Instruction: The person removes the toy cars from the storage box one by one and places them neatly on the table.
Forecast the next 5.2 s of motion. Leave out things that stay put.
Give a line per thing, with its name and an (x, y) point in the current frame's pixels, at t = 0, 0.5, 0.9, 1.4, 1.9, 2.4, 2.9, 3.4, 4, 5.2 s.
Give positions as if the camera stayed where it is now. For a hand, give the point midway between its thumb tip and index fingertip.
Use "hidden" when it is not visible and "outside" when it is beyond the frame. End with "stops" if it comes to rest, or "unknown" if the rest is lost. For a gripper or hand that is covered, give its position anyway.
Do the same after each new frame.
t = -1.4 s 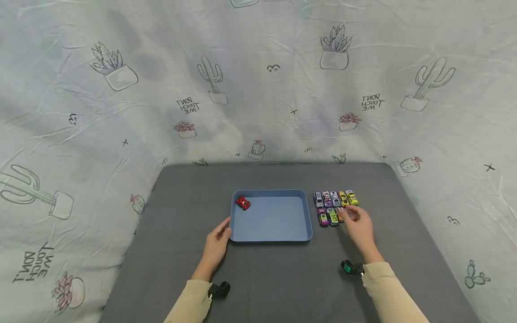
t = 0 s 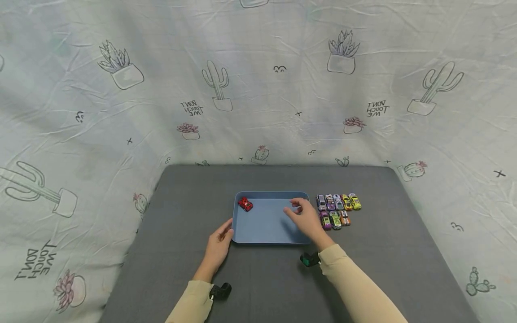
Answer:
red toy car: (246, 205) (246, 205) (246, 205) (245, 203) (245, 206) (243, 210) (244, 212) (259, 205) (290, 200) (355, 211)
right hand: (284, 207) (267, 209) (253, 209) (244, 204) (239, 207) (239, 211) (240, 215) (256, 204) (288, 198) (356, 209)

